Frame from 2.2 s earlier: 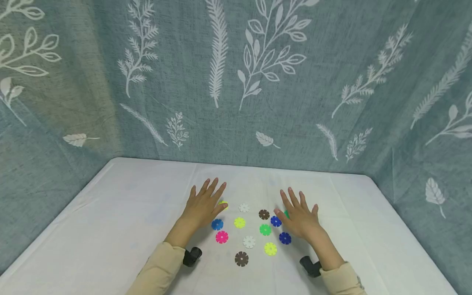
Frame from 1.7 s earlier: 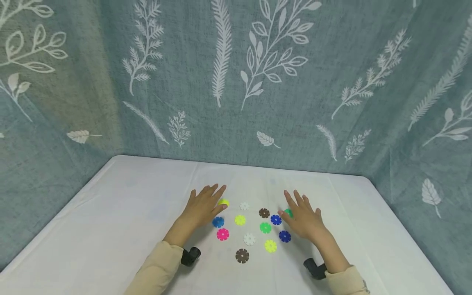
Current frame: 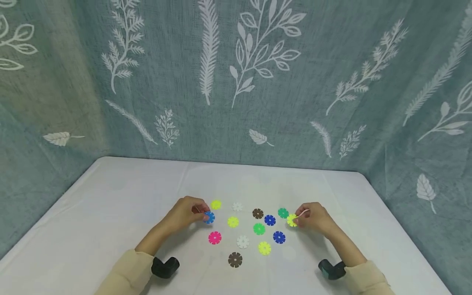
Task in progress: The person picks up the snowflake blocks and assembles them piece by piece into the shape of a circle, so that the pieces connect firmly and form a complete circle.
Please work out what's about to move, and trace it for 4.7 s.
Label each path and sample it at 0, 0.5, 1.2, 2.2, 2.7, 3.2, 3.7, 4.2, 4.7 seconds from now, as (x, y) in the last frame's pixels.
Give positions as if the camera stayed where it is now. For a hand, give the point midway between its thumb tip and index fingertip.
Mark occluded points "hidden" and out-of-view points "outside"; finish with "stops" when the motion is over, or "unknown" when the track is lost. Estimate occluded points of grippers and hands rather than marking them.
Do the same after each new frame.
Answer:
light blue snowflake block: (209, 217) (242, 207) (247, 211) (233, 240) (228, 241) (229, 239) (230, 240) (231, 239) (235, 237)
yellow snowflake block: (292, 220) (259, 207) (255, 210) (241, 234) (237, 232) (237, 230) (238, 230) (238, 230) (244, 228)
dark blue snowflake block: (279, 237) (279, 237) (279, 237) (279, 237) (279, 237) (279, 237) (274, 241) (271, 231) (249, 228)
left hand: (202, 214) (231, 207) (237, 210) (229, 227) (225, 229) (226, 227) (227, 228) (227, 227) (232, 223)
right hand: (282, 216) (251, 203) (247, 206) (232, 225) (263, 223) (268, 236) (267, 240) (266, 228) (248, 223)

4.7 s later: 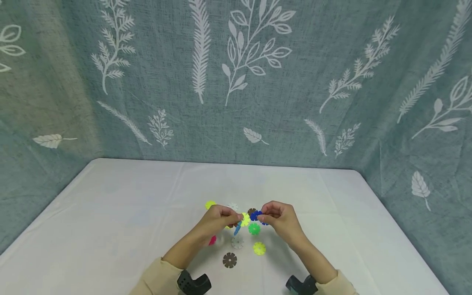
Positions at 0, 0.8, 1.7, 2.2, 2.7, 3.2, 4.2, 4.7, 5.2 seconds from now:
light blue snowflake block: (237, 229) (238, 234) (232, 235) (225, 235) (225, 235) (225, 235) (227, 235) (229, 239) (230, 243)
yellow snowflake block: (245, 219) (244, 225) (239, 229) (232, 227) (231, 227) (230, 227) (234, 227) (233, 230) (232, 232)
dark blue snowflake block: (255, 216) (251, 218) (250, 216) (243, 216) (243, 215) (241, 216) (244, 215) (245, 215) (242, 223)
teal green snowflake block: (279, 210) (279, 210) (279, 210) (279, 210) (280, 209) (281, 210) (250, 216) (249, 218) (248, 221)
right hand: (249, 214) (244, 217) (241, 218) (268, 201) (269, 206) (273, 208) (244, 214) (242, 216) (241, 218)

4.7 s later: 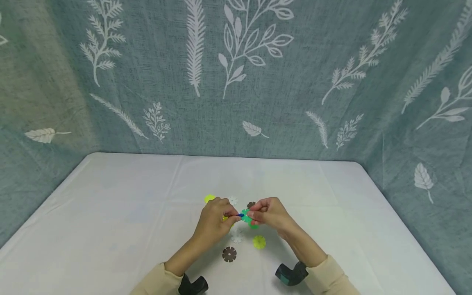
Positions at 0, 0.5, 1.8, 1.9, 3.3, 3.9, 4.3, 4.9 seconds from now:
light blue snowflake block: (226, 236) (227, 240) (225, 254) (225, 254) (228, 250) (229, 254) (225, 257) (219, 259)
yellow snowflake block: (230, 227) (229, 229) (224, 241) (225, 241) (225, 238) (225, 241) (222, 245) (218, 247)
dark blue snowflake block: (240, 216) (238, 224) (231, 232) (231, 232) (230, 227) (230, 230) (225, 234) (221, 238)
teal green snowflake block: (246, 216) (246, 219) (238, 224) (238, 224) (235, 219) (236, 222) (230, 226) (228, 232)
dark blue snowflake block: (265, 213) (265, 213) (265, 213) (265, 213) (248, 215) (244, 217) (239, 220) (237, 220)
left hand: (231, 218) (230, 213) (225, 221) (225, 221) (224, 217) (224, 222) (220, 220) (226, 222)
right hand: (240, 213) (238, 215) (260, 207) (258, 208) (240, 213) (237, 217) (231, 219) (233, 213)

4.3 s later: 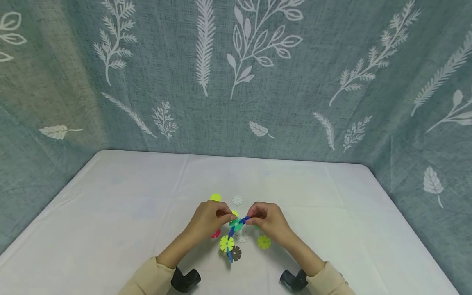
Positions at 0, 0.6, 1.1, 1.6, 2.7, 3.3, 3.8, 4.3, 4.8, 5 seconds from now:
light blue snowflake block: (230, 256) (225, 257) (223, 256) (222, 256) (224, 260) (234, 269) (237, 277) stops
yellow snowflake block: (227, 243) (223, 246) (220, 244) (219, 244) (223, 248) (228, 258) (229, 267) (228, 270) stops
dark blue snowflake block: (231, 233) (227, 237) (225, 235) (223, 235) (228, 238) (229, 246) (227, 255) (225, 258) stops
teal green snowflake block: (236, 225) (234, 231) (231, 228) (230, 228) (234, 233) (230, 235) (228, 243) (224, 246) stops
dark blue snowflake block: (245, 220) (243, 220) (240, 217) (238, 217) (243, 222) (238, 227) (235, 233) (230, 236) stops
bright green snowflake block: (259, 223) (259, 223) (259, 223) (259, 222) (251, 219) (245, 221) (242, 227) stops
right hand: (237, 218) (239, 213) (254, 213) (251, 219) (242, 214) (239, 216) (235, 220) (251, 227) (255, 235) (254, 238)

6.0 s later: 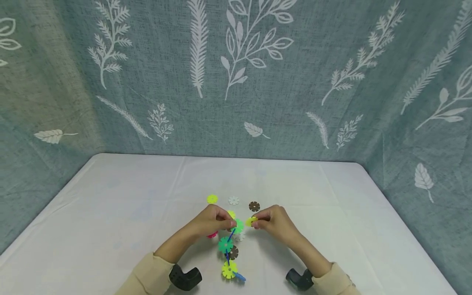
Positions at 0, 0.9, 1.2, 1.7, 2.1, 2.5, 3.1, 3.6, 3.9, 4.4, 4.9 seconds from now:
light blue snowflake block: (240, 277) (236, 284) (229, 281) (222, 284) (218, 283) (220, 282) (224, 281) (225, 283) (226, 283) (220, 291) (241, 293)
yellow snowflake block: (229, 270) (227, 275) (220, 271) (215, 275) (210, 276) (211, 275) (215, 275) (217, 275) (217, 276) (211, 280) (229, 288)
dark blue snowflake block: (228, 258) (226, 263) (219, 259) (213, 261) (206, 263) (207, 263) (211, 262) (214, 262) (214, 263) (211, 267) (224, 276)
teal green snowflake block: (226, 245) (225, 250) (219, 246) (216, 250) (205, 252) (206, 251) (210, 251) (213, 251) (214, 251) (217, 258) (219, 264)
dark blue snowflake block: (231, 235) (230, 239) (225, 237) (220, 240) (209, 243) (209, 242) (213, 242) (217, 242) (217, 243) (220, 248) (222, 252)
bright green snowflake block: (237, 226) (237, 230) (233, 228) (227, 234) (215, 235) (216, 234) (219, 234) (223, 235) (224, 235) (228, 239) (225, 241)
yellow snowflake block: (251, 221) (244, 226) (241, 223) (235, 224) (223, 224) (225, 223) (227, 222) (232, 224) (233, 225) (237, 228) (234, 232)
brown snowflake block: (232, 252) (232, 252) (232, 252) (232, 252) (232, 252) (230, 252) (240, 228) (242, 221) (242, 223) (243, 228) (239, 227)
left hand: (225, 223) (224, 227) (222, 222) (223, 225) (212, 225) (212, 225) (215, 223) (220, 224) (222, 225) (225, 228) (225, 229)
right hand: (242, 221) (234, 225) (230, 225) (224, 224) (225, 240) (222, 248) (232, 224) stops

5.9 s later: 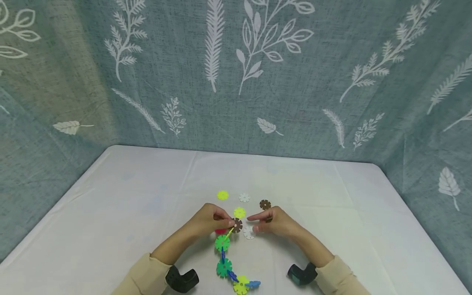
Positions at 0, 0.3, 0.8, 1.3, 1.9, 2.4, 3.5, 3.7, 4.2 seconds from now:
light blue snowflake block: (253, 284) (253, 283) (254, 284) (256, 284) (264, 285) (258, 280) (248, 271) (246, 269) (245, 268)
yellow snowflake block: (241, 285) (241, 284) (242, 285) (244, 285) (252, 287) (247, 282) (238, 278) (235, 277) (235, 276)
dark blue snowflake block: (232, 276) (232, 276) (233, 276) (236, 275) (244, 278) (237, 276) (227, 275) (224, 273) (223, 273)
teal green snowflake block: (224, 267) (224, 267) (225, 267) (227, 266) (233, 270) (227, 268) (216, 271) stops
dark blue snowflake block: (223, 256) (223, 254) (224, 255) (227, 254) (231, 258) (225, 257) (211, 260) (208, 260) (207, 260)
bright green snowflake block: (222, 243) (221, 243) (223, 242) (225, 242) (228, 245) (223, 244) (206, 250) (203, 250) (202, 250)
yellow snowflake block: (229, 233) (229, 232) (230, 232) (232, 231) (233, 233) (229, 233) (209, 240) (205, 240) (204, 240)
brown snowflake block: (236, 225) (235, 225) (237, 225) (238, 224) (240, 225) (236, 225) (213, 234) (209, 231) (209, 232)
white snowflake block: (249, 232) (249, 232) (253, 229) (250, 221) (247, 221) (242, 221) (222, 220) (217, 219) (216, 221)
left hand: (225, 221) (224, 221) (225, 222) (226, 220) (227, 222) (224, 220) (211, 223) (206, 222) (205, 222)
right hand: (241, 222) (240, 228) (245, 224) (243, 219) (240, 220) (235, 219) (222, 214) (215, 220) (214, 226)

